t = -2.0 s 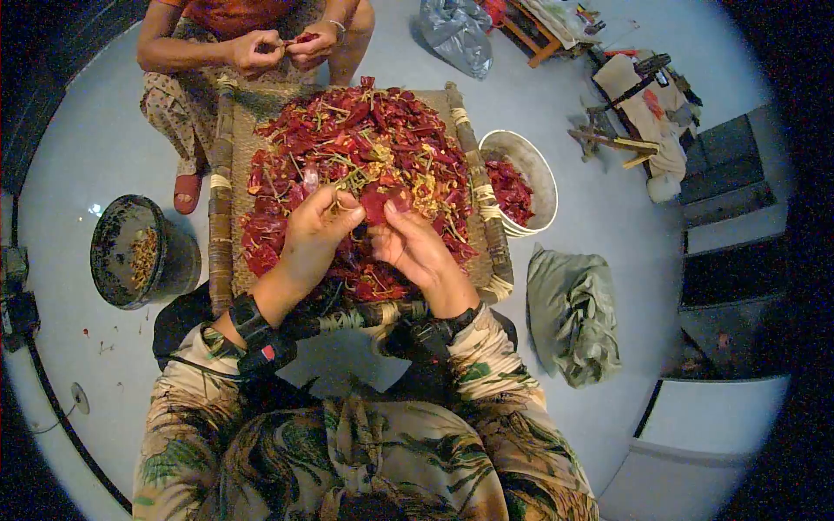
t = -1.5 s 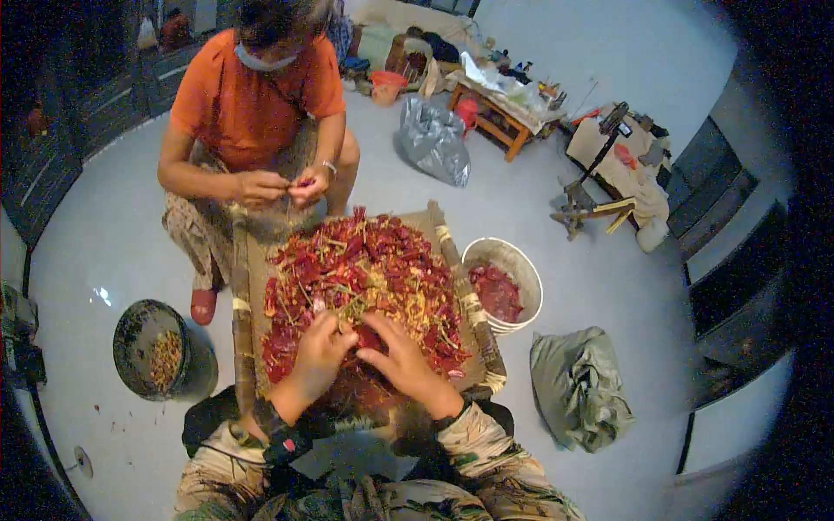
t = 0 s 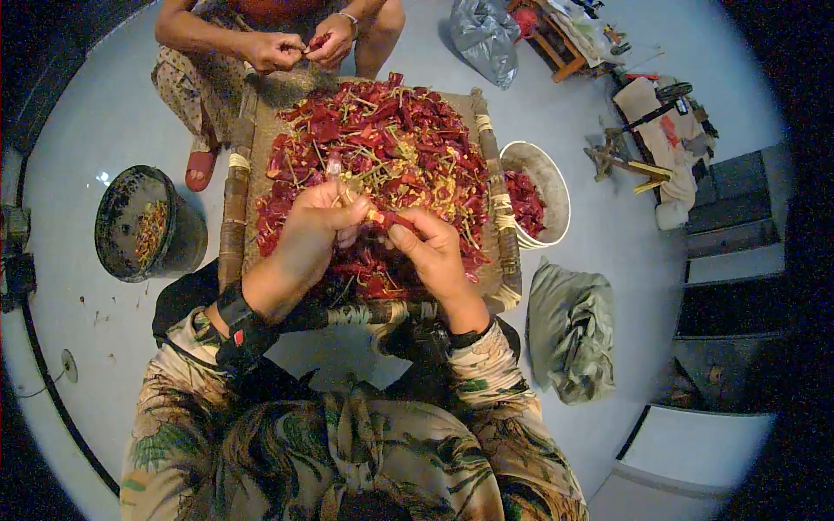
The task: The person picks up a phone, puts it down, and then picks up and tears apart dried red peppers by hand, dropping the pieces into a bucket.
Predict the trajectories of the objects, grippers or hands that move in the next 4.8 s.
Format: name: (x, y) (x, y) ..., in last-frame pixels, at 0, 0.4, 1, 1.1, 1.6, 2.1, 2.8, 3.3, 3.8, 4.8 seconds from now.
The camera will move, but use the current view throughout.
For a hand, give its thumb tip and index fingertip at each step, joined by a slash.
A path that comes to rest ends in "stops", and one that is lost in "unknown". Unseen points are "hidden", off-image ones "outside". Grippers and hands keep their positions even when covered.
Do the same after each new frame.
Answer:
dried red pepper: (396, 223) (452, 191) (466, 186) (519, 185) hidden hidden hidden hidden hidden hidden
dried red pepper: hidden hidden hidden hidden hidden (395, 194) (486, 167) hidden hidden hidden
dried red pepper: hidden hidden hidden hidden hidden hidden hidden hidden (408, 182) (388, 205)
bunch of pepper stems: (347, 197) (305, 153) (317, 166) (315, 164) (311, 168) (321, 174) (321, 173) (319, 174) (324, 181) (348, 200)
left hand: (364, 201)/(360, 210) (308, 149)/(314, 150) (327, 169)/(332, 172) (325, 172)/(332, 174) (329, 172)/(333, 176) (335, 178)/(337, 183) (338, 180)/(340, 187) (334, 179)/(339, 181) (344, 187)/(343, 190) (365, 208)/(358, 210)
right hand: (391, 230)/(386, 228) (449, 200)/(444, 187) (457, 194)/(450, 191) (533, 183)/(519, 177) (371, 240)/(362, 218) (397, 210)/(398, 210) (487, 180)/(482, 179) (374, 215)/(379, 197) (413, 191)/(410, 192) (389, 215)/(405, 179)

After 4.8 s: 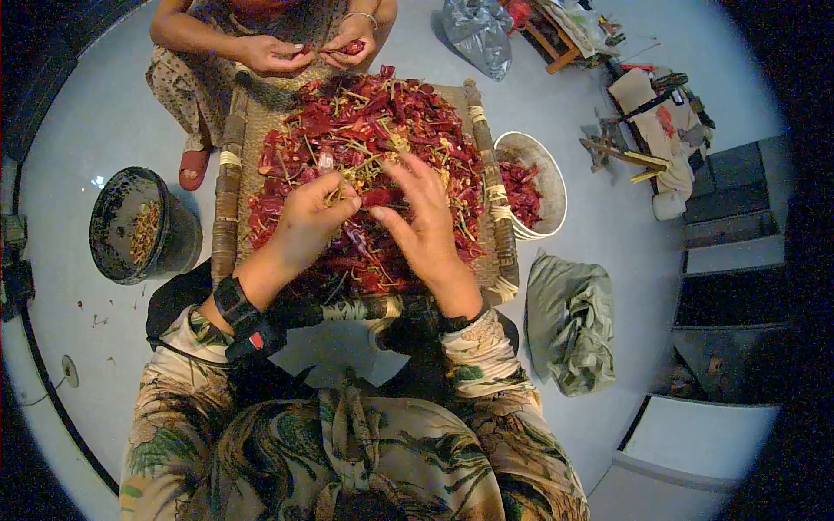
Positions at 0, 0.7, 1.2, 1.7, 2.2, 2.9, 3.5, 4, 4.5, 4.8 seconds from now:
dried red pepper: (379, 198) (369, 223) (376, 220) (376, 209) (371, 212) (366, 220) (372, 219) (389, 221) (403, 222) (410, 215)
bunch of pepper stems: (339, 194) (341, 193) (272, 147) (329, 195) (335, 209) hidden hidden hidden (155, 154) hidden
left hand: (356, 201)/(350, 203) (358, 201)/(352, 192) (294, 145)/(291, 149) (358, 202)/(355, 202) (364, 220)/(356, 223) (361, 218)/(354, 224) (364, 217)/(350, 214) (319, 185)/(311, 182) (162, 151)/(169, 154) (112, 211)/(111, 213)
right hand: (381, 208)/(396, 171) (371, 216)/(375, 219) (378, 225)/(377, 218) (388, 214)/(389, 202) (386, 221)/(382, 210) (381, 227)/(378, 219) (378, 220)/(381, 218) (381, 221)/(386, 222) (406, 202)/(406, 206) (414, 194)/(414, 200)

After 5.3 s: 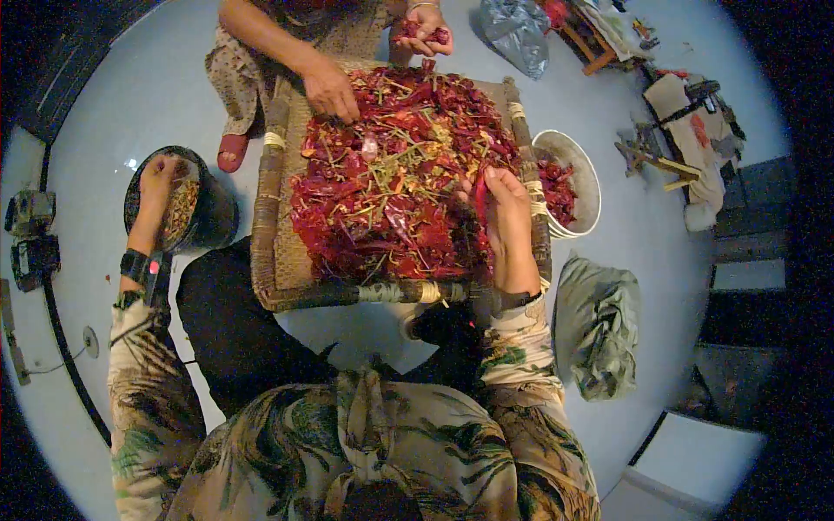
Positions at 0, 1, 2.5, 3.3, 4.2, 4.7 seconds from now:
dried red pepper: (480, 198) (436, 210) (412, 211) (414, 208) (432, 209) (568, 186)
left hand: (174, 154)/(177, 162) (407, 207)/(399, 202) (403, 190)/(395, 191) (403, 199)/(394, 194) (361, 151)/(367, 150) (358, 157)/(364, 146)
right hand: (490, 169)/(482, 173) (435, 229)/(451, 180) (415, 223)/(417, 215) (414, 218)/(420, 216) (426, 217)/(427, 203) (585, 187)/(566, 176)

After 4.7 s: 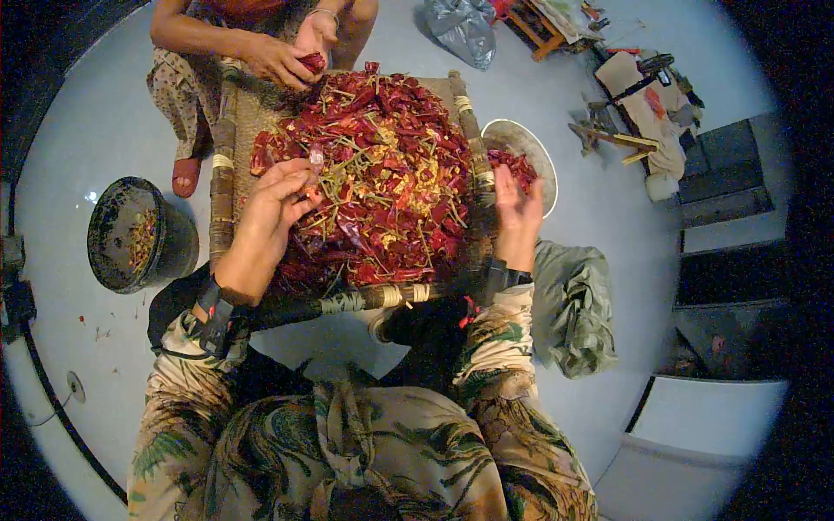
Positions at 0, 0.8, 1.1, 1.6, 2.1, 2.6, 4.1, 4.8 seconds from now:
dried red pepper: hidden (375, 199) (372, 200) (361, 207) (357, 211) (349, 216) hidden hidden
dried red pepper: hidden hidden hidden hidden hidden hidden (409, 203) (381, 208)
bunch of pepper stems: (310, 190) (336, 196) hidden hidden hidden (335, 199) (303, 206) (333, 200)
left hand: (302, 172)/(307, 159) (347, 196)/(346, 186) (358, 200)/(357, 190) (349, 198)/(339, 194) (345, 194)/(337, 198) (325, 188)/(327, 198) (316, 181)/(321, 182) (364, 205)/(360, 197)
right hand: (537, 173)/(517, 164) (378, 209)/(386, 193) (372, 209)/(373, 197) (348, 223)/(365, 181) (354, 222)/(359, 209) (358, 228)/(356, 208) (401, 210)/(411, 203) (391, 208)/(386, 197)

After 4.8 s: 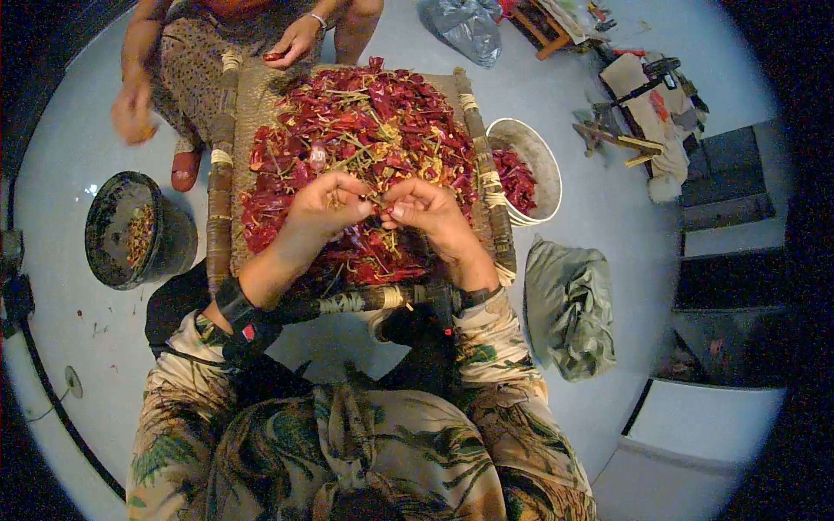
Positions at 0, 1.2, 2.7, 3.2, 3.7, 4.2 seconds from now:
dried red pepper: (383, 208) (360, 204) (355, 220) hidden hidden hidden
bunch of pepper stems: (334, 199) (326, 201) (343, 197) (294, 202) (297, 201) (311, 201)
left hand: (366, 206)/(362, 197) (348, 194)/(337, 195) (343, 191)/(340, 208) (294, 157)/(303, 169) (299, 172)/(315, 163) (316, 171)/(329, 178)
right hand: (393, 208)/(389, 197) (352, 219)/(370, 183) (365, 210)/(360, 210) (468, 167)/(464, 160) (398, 210)/(411, 206) (405, 188)/(400, 195)

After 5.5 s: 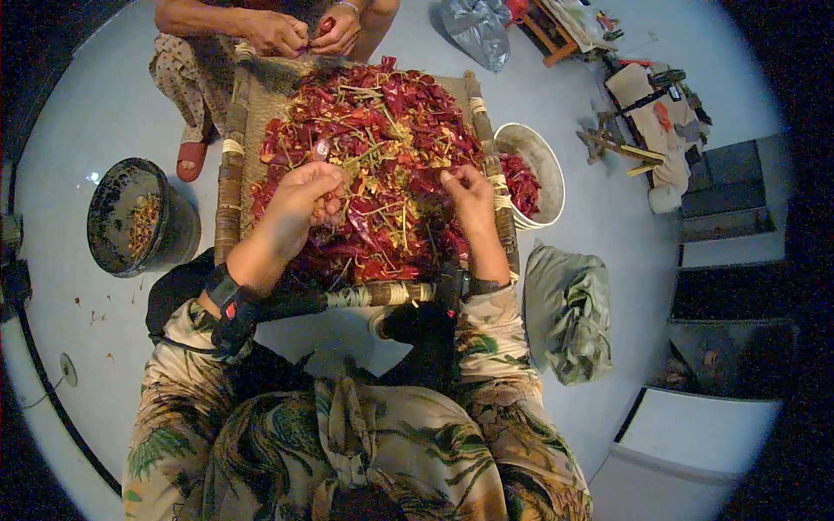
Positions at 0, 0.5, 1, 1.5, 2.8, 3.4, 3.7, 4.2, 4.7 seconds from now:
dried red pepper: (429, 182) (397, 182) (378, 193) (374, 200) (365, 216) (373, 206) (404, 187) (391, 195) (390, 202)
bunch of pepper stems: (326, 198) (337, 187) (330, 183) (334, 189) hidden (330, 183) (217, 154) hidden hidden
left hand: (338, 174)/(343, 181) (371, 187)/(363, 176) (357, 183)/(351, 184) (362, 188)/(352, 189) (349, 185)/(349, 196) (319, 165)/(322, 172) (203, 144)/(213, 144) (119, 210)/(117, 213) (221, 150)/(232, 147)
right hand: (444, 178)/(450, 187) (429, 178)/(422, 173) (373, 215)/(397, 160) (365, 213)/(379, 191) (363, 233)/(363, 220) (379, 224)/(370, 203) (396, 191)/(388, 180) (372, 209)/(381, 187) (381, 218)/(393, 199)

